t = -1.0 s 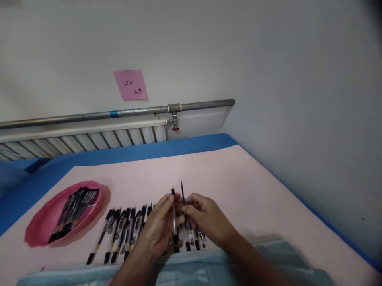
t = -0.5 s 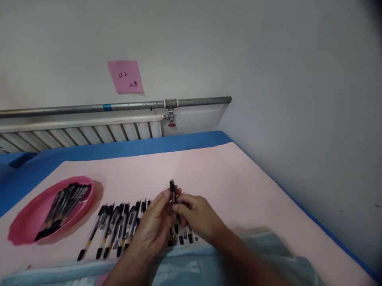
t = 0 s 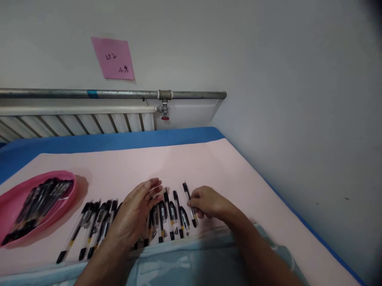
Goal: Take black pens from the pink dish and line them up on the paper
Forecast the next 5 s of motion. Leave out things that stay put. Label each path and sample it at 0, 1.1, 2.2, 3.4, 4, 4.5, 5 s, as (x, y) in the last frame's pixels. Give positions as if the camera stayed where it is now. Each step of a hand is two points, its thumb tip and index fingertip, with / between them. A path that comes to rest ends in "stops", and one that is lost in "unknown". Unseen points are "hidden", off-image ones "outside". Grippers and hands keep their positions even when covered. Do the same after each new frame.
black capped pen: hidden hidden hidden hidden (144, 197) (205, 205) (190, 207)
left hand: (151, 181)/(157, 181) (153, 183)/(157, 183) (155, 187)/(158, 185) (39, 193)/(30, 193) (148, 189)/(151, 189) (213, 192)/(207, 193) (195, 195)/(195, 197)
right hand: (190, 204)/(194, 208) (193, 205)/(193, 211) (194, 203)/(189, 199) (196, 189)/(197, 193) (196, 186)/(194, 192) (206, 181)/(200, 190) (197, 186)/(196, 188)

